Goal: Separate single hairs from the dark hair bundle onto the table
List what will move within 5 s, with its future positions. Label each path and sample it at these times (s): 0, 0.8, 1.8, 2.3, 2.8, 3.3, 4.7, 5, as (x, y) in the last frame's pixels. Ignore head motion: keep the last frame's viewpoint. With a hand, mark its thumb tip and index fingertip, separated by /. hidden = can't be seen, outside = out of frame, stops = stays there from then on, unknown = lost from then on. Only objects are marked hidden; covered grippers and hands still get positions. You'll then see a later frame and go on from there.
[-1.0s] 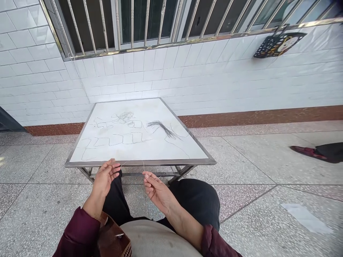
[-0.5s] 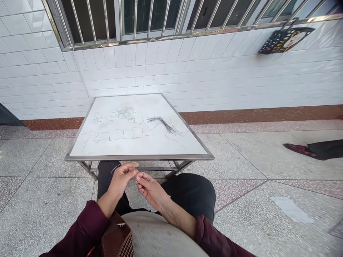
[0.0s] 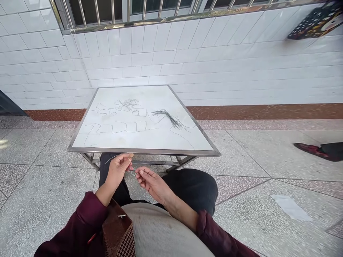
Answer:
thin hair strand: (123, 161) (124, 161) (134, 162) (139, 166) stops
left hand: (132, 158)/(133, 156) (136, 160)/(137, 158) (127, 158)/(128, 154) (139, 166)/(141, 157) (134, 167)/(145, 158) (134, 163)/(141, 153) (135, 160)/(139, 148) (133, 160)/(139, 149)
right hand: (141, 170)/(137, 171) (138, 176)/(140, 168) (147, 164)/(144, 166) (145, 166)/(143, 168) (144, 168)/(140, 170) (143, 167)/(142, 169) stops

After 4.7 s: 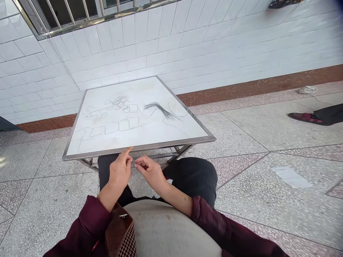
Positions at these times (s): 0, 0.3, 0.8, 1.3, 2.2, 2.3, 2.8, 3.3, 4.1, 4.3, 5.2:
thin hair strand: (133, 165) (133, 165) (133, 166) (132, 167) (138, 165) (137, 166) (139, 168) (139, 168) (129, 158) (113, 153) (102, 144)
left hand: (129, 160)/(132, 148) (128, 161)/(131, 149) (128, 162)/(132, 149) (129, 161)/(132, 150) (140, 169)/(142, 168) (139, 170)/(141, 167) (140, 171)/(145, 173) (139, 170)/(144, 173) (130, 164)/(134, 166) (114, 155)/(119, 156) (101, 149)/(102, 146)
right hand: (136, 165)/(136, 165) (137, 165)/(136, 167) (136, 166)/(136, 169) (134, 167)/(135, 168) (139, 158)/(138, 157) (140, 158)/(138, 157) (141, 159)/(138, 159) (142, 158)/(139, 158) (134, 153)/(133, 153) (132, 156)/(131, 155) (131, 172)/(131, 176)

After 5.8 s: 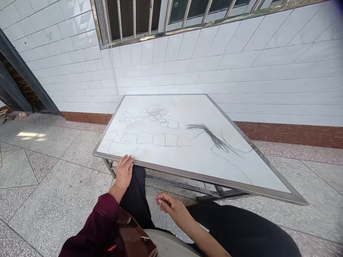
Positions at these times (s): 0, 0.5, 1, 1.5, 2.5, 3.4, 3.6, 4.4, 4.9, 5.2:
thin hair strand: (133, 153) (132, 151) (132, 151) (133, 150) (133, 149) (131, 146) (132, 151) stops
thin hair strand: (230, 162) (230, 162) (230, 162) (230, 162) (230, 162) (230, 162) (230, 162) (230, 162) (233, 156) (240, 155)
left hand: (131, 163)/(134, 158) (133, 156)/(138, 149) (132, 157)/(138, 149) (135, 157)/(138, 147) (136, 158)/(137, 146) (129, 148)/(130, 139) (126, 155)/(130, 148) (148, 176)/(151, 174) (147, 174)/(151, 174) (147, 173)/(151, 174)
right hand: (159, 199)/(158, 203) (140, 167)/(134, 161) (139, 168)/(134, 162) (141, 167)/(134, 163) (151, 170)/(141, 165) (196, 200)/(189, 195) (227, 206)/(219, 199) (239, 195)/(229, 190) (231, 153)/(230, 157) (248, 156)/(239, 156)

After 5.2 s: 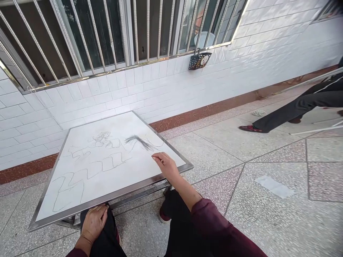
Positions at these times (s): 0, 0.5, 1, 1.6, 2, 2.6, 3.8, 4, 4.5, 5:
thin hair strand: (152, 157) (137, 186) (132, 197) (127, 201) (131, 195) (127, 202) (117, 211) (116, 207) (122, 205) (120, 215)
left hand: (105, 210)/(110, 208) (119, 182)/(117, 169) (122, 201)/(122, 187) (121, 203)/(123, 188) (117, 201)/(118, 187) (121, 202)/(120, 187) (109, 198)/(105, 188) (97, 195)/(97, 185) (115, 208)/(111, 196) (114, 207)/(115, 200)
right hand: (155, 157)/(152, 157) (148, 192)/(147, 193) (137, 200)/(134, 195) (130, 205)/(127, 202) (138, 194)/(138, 196) (130, 204)/(128, 203) (125, 228)/(125, 233) (127, 223)/(127, 229) (126, 218)/(126, 225) (121, 230)/(125, 232)

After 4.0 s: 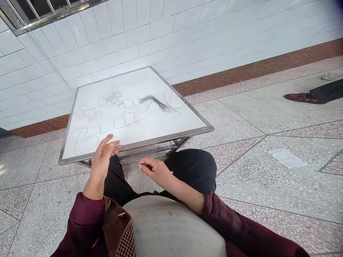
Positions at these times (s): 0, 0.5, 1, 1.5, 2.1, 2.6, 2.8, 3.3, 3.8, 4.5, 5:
thin hair strand: (129, 155) (133, 154) (131, 161) (134, 166) (134, 169) (137, 167) (137, 168) (138, 167) (135, 161) (137, 161) (136, 164)
left hand: (113, 142)/(112, 136) (129, 155)/(125, 146) (129, 153)/(129, 149) (133, 157)/(133, 154) (134, 164)/(137, 158) (137, 163)/(139, 156) (138, 163)/(140, 158) (139, 164)/(141, 159) (138, 162)/(138, 155) (139, 163)/(137, 154) (138, 165)/(135, 156)
right hand: (140, 165)/(140, 169) (140, 161)/(139, 166) (135, 169)/(137, 171) (137, 168)/(135, 172) (138, 174)/(137, 177) (140, 172)/(139, 173) (140, 174)/(139, 175) (140, 173)/(138, 176) (144, 165)/(143, 161) (142, 162)/(142, 156) (145, 161)/(142, 158)

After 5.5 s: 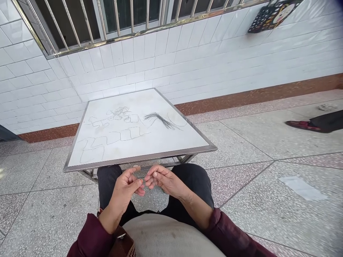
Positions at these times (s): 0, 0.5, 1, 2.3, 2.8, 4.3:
thin hair strand: (143, 178) (144, 178) (144, 178) (142, 174) (133, 169) (135, 169)
left hand: (143, 178)/(139, 168) (146, 178)/(142, 169) (146, 178)/(140, 166) (149, 183)/(149, 174) (125, 169)/(125, 159) (126, 173)/(129, 163)
right hand: (153, 173)/(149, 175) (154, 170)/(150, 172) (155, 170)/(150, 173) (142, 166)/(142, 170) (141, 170)/(142, 173) (143, 168)/(142, 172)

